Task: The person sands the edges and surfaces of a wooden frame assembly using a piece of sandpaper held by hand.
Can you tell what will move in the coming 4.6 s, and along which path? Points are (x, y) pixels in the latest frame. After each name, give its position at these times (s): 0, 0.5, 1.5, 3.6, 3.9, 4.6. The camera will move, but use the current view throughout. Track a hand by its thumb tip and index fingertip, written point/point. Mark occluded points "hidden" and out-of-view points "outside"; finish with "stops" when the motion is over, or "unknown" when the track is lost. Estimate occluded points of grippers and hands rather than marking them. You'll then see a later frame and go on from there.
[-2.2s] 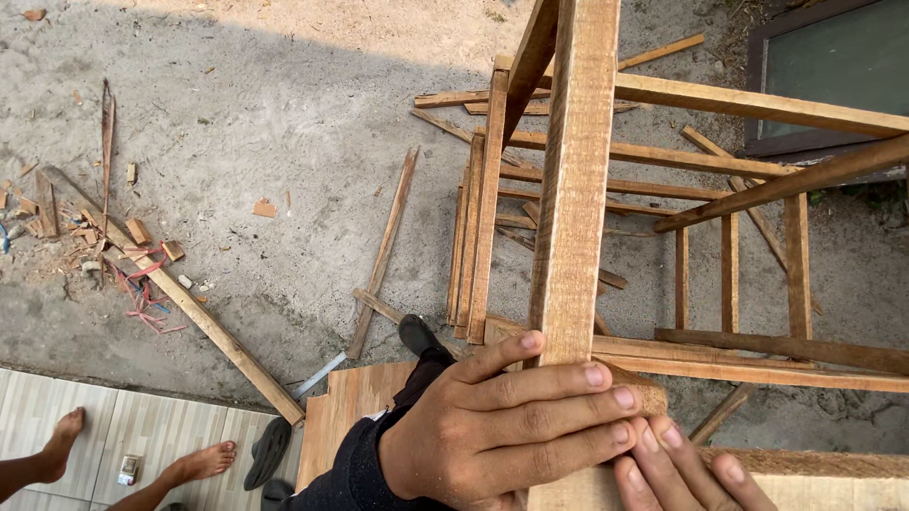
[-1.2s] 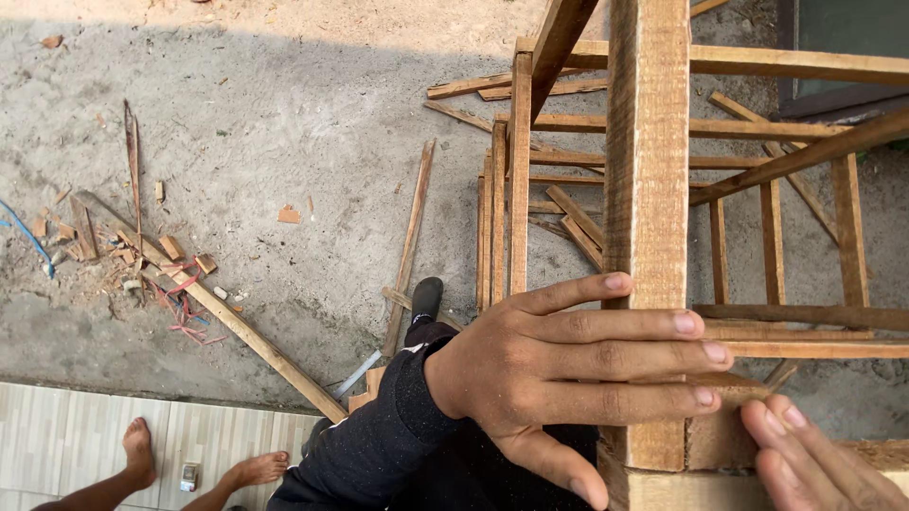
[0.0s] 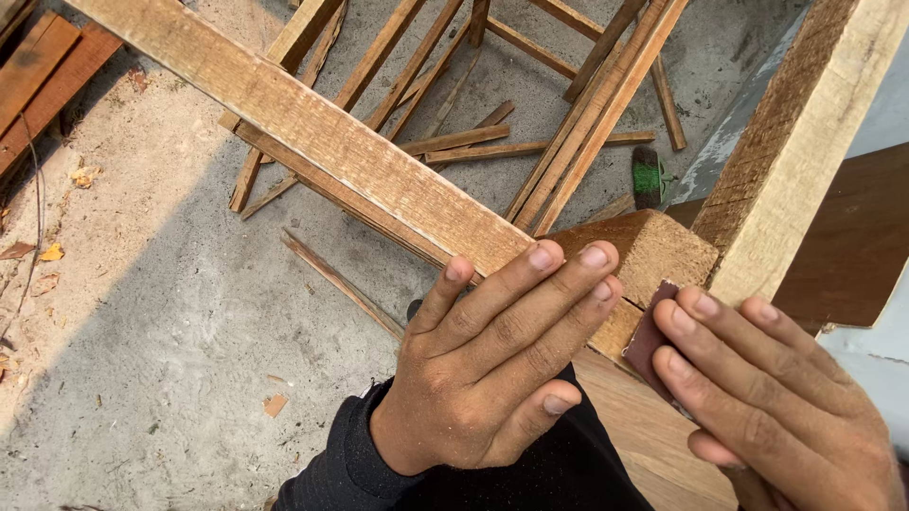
dark red sandpaper piece: (656, 341) (688, 296) (647, 351) hidden (691, 303) (652, 322)
left hand: (573, 389)/(611, 292) (591, 381)/(612, 290) (615, 365)/(610, 295) unknown
right hand: (685, 429)/(662, 360) (733, 357)/(705, 301) (694, 416)/(669, 362) (701, 308)/(690, 287) (704, 294)/(698, 275) (704, 312)/(705, 290)

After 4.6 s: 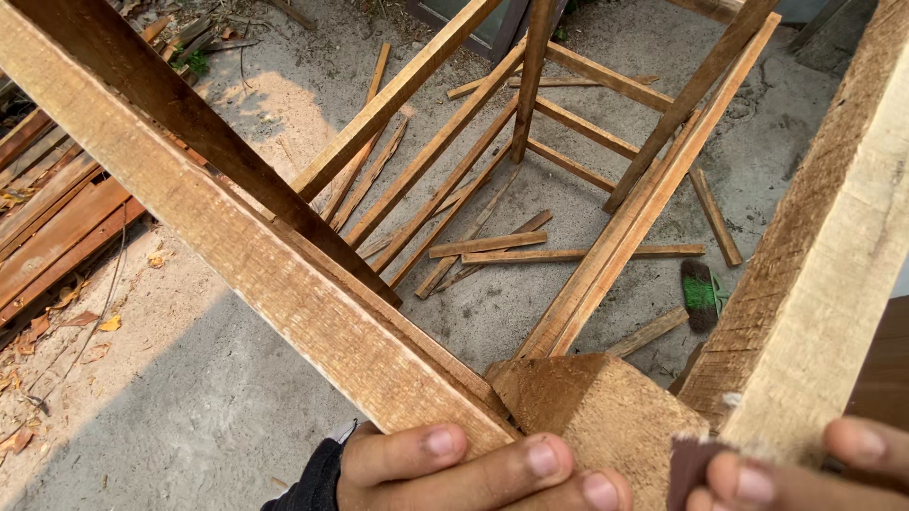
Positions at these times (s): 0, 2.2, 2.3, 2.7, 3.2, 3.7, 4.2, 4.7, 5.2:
dark red sandpaper piece: (693, 476) (737, 473) (739, 489) outside outside outside outside outside outside
right hand: (777, 475)/(775, 442) (711, 466)/(720, 440) (729, 491)/(739, 465) outside outside outside outside outside outside

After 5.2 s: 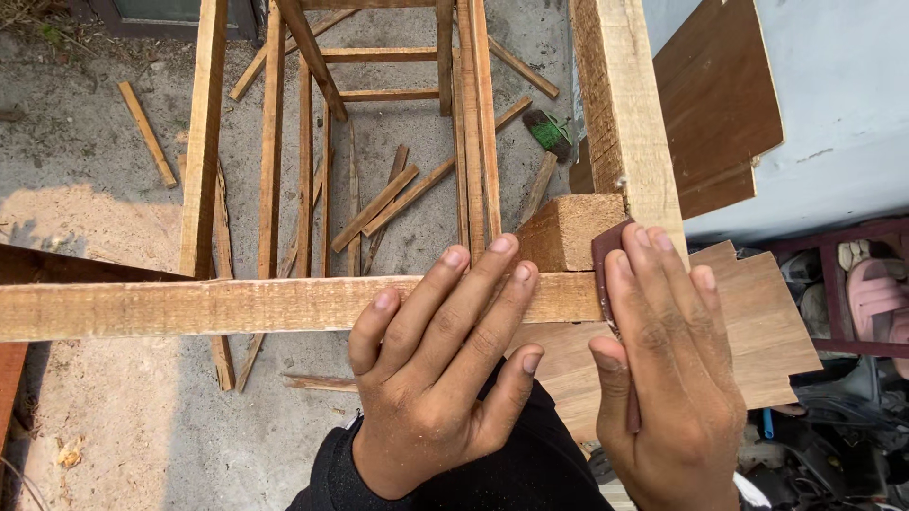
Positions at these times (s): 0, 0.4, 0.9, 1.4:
dark red sandpaper piece: (611, 263) (608, 250) (567, 260) (513, 252)
left hand: (533, 344)/(526, 272) (487, 320)/(480, 263) (462, 345)/(487, 272) (299, 333)/(307, 275)
right hand: (592, 324)/(611, 258) (597, 322)/(613, 259) (551, 345)/(580, 266) (484, 311)/(502, 251)

